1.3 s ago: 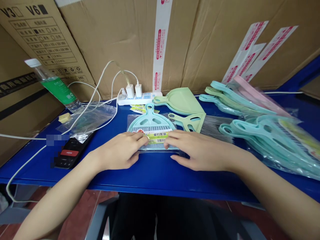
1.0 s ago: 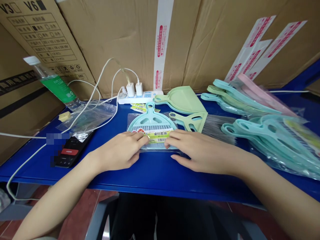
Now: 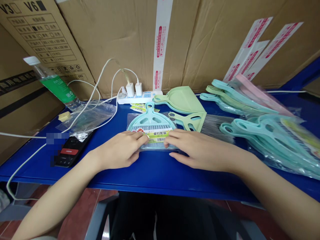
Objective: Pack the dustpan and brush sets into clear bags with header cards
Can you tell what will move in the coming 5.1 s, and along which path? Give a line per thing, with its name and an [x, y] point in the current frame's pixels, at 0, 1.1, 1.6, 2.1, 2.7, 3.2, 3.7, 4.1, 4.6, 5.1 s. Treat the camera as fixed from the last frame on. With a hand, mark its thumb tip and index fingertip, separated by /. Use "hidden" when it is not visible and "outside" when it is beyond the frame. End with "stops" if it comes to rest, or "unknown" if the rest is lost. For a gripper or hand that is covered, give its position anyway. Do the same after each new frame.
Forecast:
left hand: [136, 149]/[142, 147] [137, 148]/[143, 146] [136, 149]/[144, 145] [136, 148]/[143, 146] [137, 148]/[143, 146] [140, 144]/[144, 145] [133, 141]/[138, 143] [133, 136]/[134, 141] [136, 137]/[145, 139] [136, 141]/[150, 140]
right hand: [171, 152]/[168, 153] [172, 152]/[169, 153] [172, 153]/[169, 153] [172, 152]/[169, 152] [171, 146]/[170, 150] [170, 140]/[171, 148] [170, 139]/[174, 147] [173, 137]/[170, 142] [176, 139]/[162, 139] [175, 139]/[156, 138]

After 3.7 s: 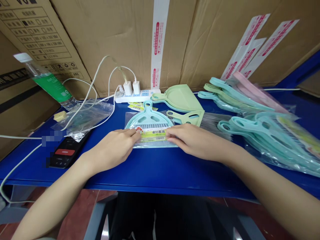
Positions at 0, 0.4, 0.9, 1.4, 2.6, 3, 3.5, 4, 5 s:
left hand: [131, 141]/[136, 143] [131, 135]/[132, 140] [134, 137]/[143, 138] [134, 140]/[148, 140] [132, 142]/[141, 142] [133, 143]/[141, 140] [134, 143]/[142, 138] [134, 142]/[140, 139] [138, 142]/[151, 140]
right hand: [168, 138]/[172, 145] [171, 136]/[168, 140] [175, 137]/[161, 138] [173, 137]/[154, 137] [170, 138]/[157, 138] [169, 138]/[156, 137] [169, 139]/[155, 137] [170, 138]/[158, 138] [169, 135]/[160, 137]

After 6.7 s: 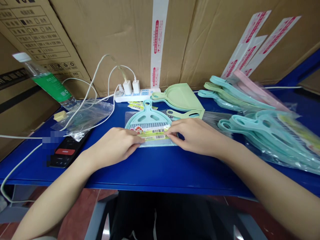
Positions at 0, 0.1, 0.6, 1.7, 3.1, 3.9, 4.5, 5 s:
left hand: [137, 143]/[142, 145] [137, 143]/[142, 146] [136, 143]/[139, 142] [136, 144]/[139, 141] [136, 144]/[136, 145] [136, 143]/[137, 144] [140, 140]/[137, 142] [139, 142]/[150, 140]
right hand: [170, 134]/[166, 139] [169, 134]/[166, 140] [169, 135]/[166, 140] [168, 135]/[164, 139] [168, 137]/[168, 140] [169, 140]/[166, 138] [168, 135]/[167, 139] [166, 137]/[154, 138]

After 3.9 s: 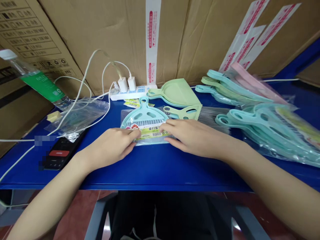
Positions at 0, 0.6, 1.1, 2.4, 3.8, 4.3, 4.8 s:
left hand: [132, 142]/[133, 143] [136, 139]/[134, 141] [135, 141]/[147, 138] [123, 133]/[119, 136] [143, 142]/[133, 149] [142, 141]/[133, 147] [141, 141]/[133, 146]
right hand: [166, 137]/[162, 136] [164, 132]/[164, 137] [162, 135]/[150, 136] [170, 124]/[164, 119] unknown

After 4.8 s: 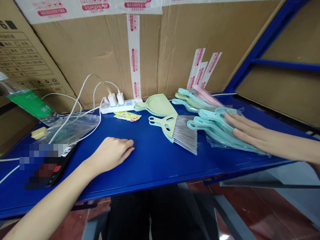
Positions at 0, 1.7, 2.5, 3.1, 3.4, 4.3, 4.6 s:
light green dustpan: [159, 105] [159, 100] [135, 132] [129, 142] [130, 144] [132, 153] [132, 153]
light green brush with grey bristles: [174, 129] [173, 123] [166, 131] [168, 133] [168, 131] [150, 143] [151, 143]
left hand: [132, 148]/[126, 153] [157, 112]/[159, 114] [129, 145]/[123, 152] [123, 158]/[121, 163] [111, 136]/[113, 136] [86, 147]/[89, 146] [72, 158]/[76, 155]

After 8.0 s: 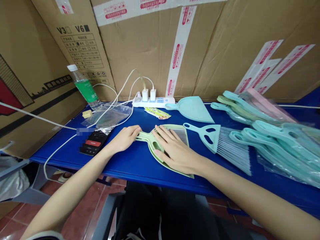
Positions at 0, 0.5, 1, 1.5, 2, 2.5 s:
left hand: [141, 128]/[139, 137] [142, 128]/[140, 137] [143, 129]/[142, 137] [146, 131]/[146, 138] [146, 133]/[144, 140] [144, 132]/[142, 140]
right hand: [151, 151]/[150, 132] [151, 150]/[150, 132] [151, 149]/[149, 133] [152, 149]/[149, 133] [153, 149]/[150, 134] [153, 147]/[156, 127]

